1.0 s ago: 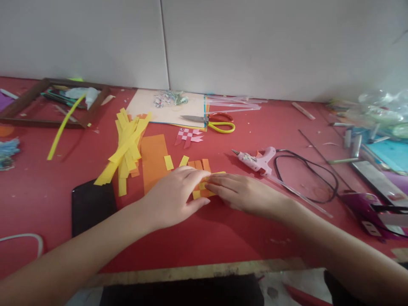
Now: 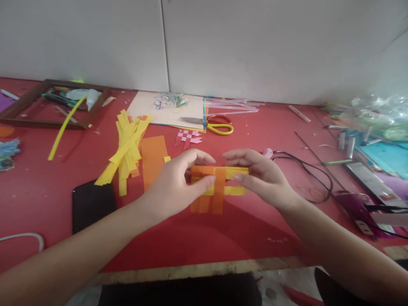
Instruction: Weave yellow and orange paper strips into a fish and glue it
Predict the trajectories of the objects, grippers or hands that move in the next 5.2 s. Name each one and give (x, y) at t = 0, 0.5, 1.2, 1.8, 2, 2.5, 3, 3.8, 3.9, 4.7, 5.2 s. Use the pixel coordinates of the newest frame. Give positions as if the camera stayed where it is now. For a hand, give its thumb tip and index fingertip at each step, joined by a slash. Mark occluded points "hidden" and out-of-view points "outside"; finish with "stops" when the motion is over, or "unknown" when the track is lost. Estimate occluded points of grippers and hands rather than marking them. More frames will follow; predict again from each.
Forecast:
yellow and orange woven paper piece: (214, 187) (207, 187) (205, 192) (206, 186) (209, 186) (214, 193) (206, 168) stops
left hand: (213, 177)/(211, 165) (207, 164)/(207, 168) (210, 174)/(209, 171) (206, 171)/(201, 166) (207, 174)/(201, 167) (215, 189)/(206, 166) (203, 164)/(194, 151) (200, 161)/(199, 154) (202, 166)/(200, 155) (200, 174)/(199, 155) (195, 178)/(199, 153)
right hand: (231, 175)/(225, 158) (219, 167)/(219, 161) (210, 180)/(212, 168) (212, 176)/(215, 163) (214, 174)/(216, 163) (213, 176)/(216, 165) (218, 169)/(220, 158) (218, 167)/(223, 156) (218, 166)/(224, 155) (223, 161)/(225, 154) (222, 162)/(226, 154)

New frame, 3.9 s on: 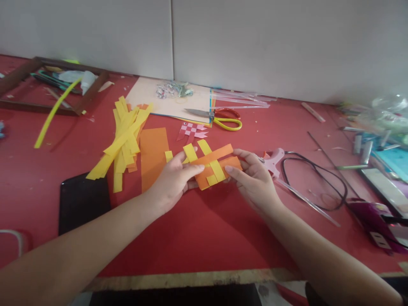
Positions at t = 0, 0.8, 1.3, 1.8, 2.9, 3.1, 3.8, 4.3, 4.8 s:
yellow and orange woven paper piece: (213, 166) (212, 165) (212, 166) (212, 165) (219, 167) (218, 168) (219, 170) (213, 181) (210, 175)
left hand: (208, 164)/(205, 151) (205, 172)/(204, 151) (200, 177)/(204, 149) (212, 169)/(204, 153) (215, 177)/(211, 162) (208, 159)/(209, 156) (216, 172)/(208, 168) (220, 179)/(214, 164) (217, 180)/(206, 165)
right hand: (226, 165)/(232, 153) (232, 159)/(233, 152) (231, 161)/(235, 152) (232, 161)/(236, 151) (228, 173)/(236, 162) (229, 169)/(237, 149) (226, 180)/(222, 156) (224, 176)/(223, 151) (220, 178)/(229, 159)

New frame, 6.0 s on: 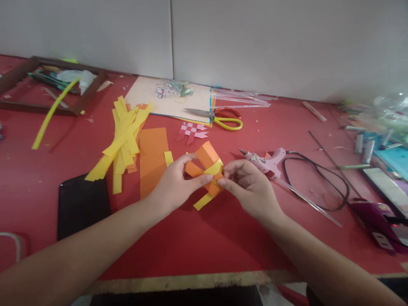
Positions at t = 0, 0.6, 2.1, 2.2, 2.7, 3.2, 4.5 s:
yellow and orange woven paper piece: (207, 172) (206, 169) (204, 164) stops
right hand: (219, 179)/(226, 175) (219, 179)/(225, 171) (225, 175)/(226, 172) (228, 174)/(228, 171) (230, 175)/(230, 164) (236, 168)/(226, 175) (221, 177)/(225, 178)

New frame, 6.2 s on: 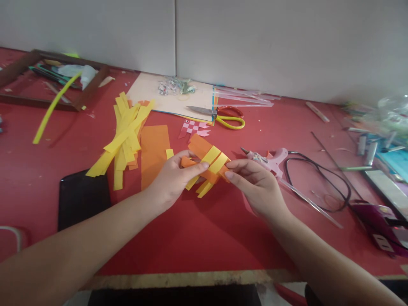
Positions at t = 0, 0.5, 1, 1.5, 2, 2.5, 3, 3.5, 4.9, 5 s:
yellow and orange woven paper piece: (207, 164) (207, 165) (210, 167) (216, 182) (220, 194) (224, 204) (226, 202) (222, 180) (215, 168) (216, 170)
left hand: (210, 163)/(198, 163) (212, 165)/(199, 164) (216, 168)/(203, 166) (222, 182)/(213, 178) (222, 196)/(215, 190) (227, 206)/(221, 197) (233, 204)/(222, 188) (227, 185)/(213, 170) (213, 161)/(202, 155) (213, 164)/(203, 155)
right hand: (226, 174)/(228, 167) (222, 176)/(233, 172) (224, 177)/(232, 171) (224, 178)/(224, 178) (224, 178)/(224, 182) (227, 170)/(229, 175) (230, 168)/(231, 172) (243, 165)/(242, 158) (238, 167)/(245, 157) (241, 165)/(246, 156)

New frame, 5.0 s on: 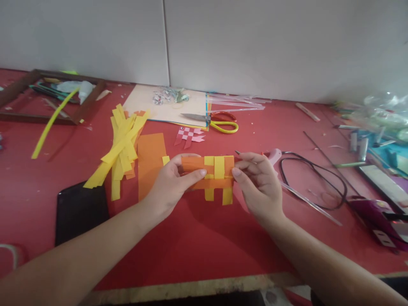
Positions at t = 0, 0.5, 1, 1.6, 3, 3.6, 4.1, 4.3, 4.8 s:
yellow and orange woven paper piece: (211, 174) (211, 174) (208, 176) (208, 173) (205, 170) (204, 169) stops
left hand: (208, 169)/(198, 161) (209, 170)/(199, 157) (210, 172)/(194, 148) (202, 157)/(187, 144) (219, 176)/(216, 169) (216, 175)/(212, 171) (216, 176)/(212, 172) (216, 175)/(211, 173) (214, 176)/(207, 180)
right hand: (235, 169)/(239, 160) (232, 170)/(239, 161) (230, 174)/(236, 162) (224, 174)/(229, 164) (221, 181)/(230, 169) (230, 178)/(234, 172) (229, 176)/(235, 173) (228, 176)/(235, 173) (225, 181)/(231, 173)

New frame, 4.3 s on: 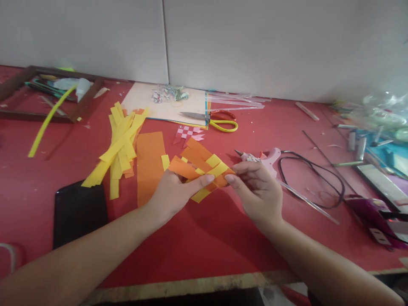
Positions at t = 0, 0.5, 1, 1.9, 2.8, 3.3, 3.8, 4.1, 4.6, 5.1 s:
left hand: (215, 174)/(210, 172) (213, 175)/(206, 179) (214, 174)/(209, 179) (214, 174)/(208, 171) (213, 173)/(207, 169) (215, 177)/(210, 170) (216, 178)/(211, 169) (213, 174)/(212, 169) (213, 171)/(213, 168) (209, 167)/(212, 168)
right hand: (227, 175)/(234, 172) (224, 180)/(230, 172) (224, 178)/(228, 173) (230, 179)/(234, 181) (230, 177)/(233, 180) (225, 173)/(227, 175) (224, 175)/(228, 177) (224, 176)/(227, 177) (224, 176)/(225, 176) (222, 176)/(222, 178)

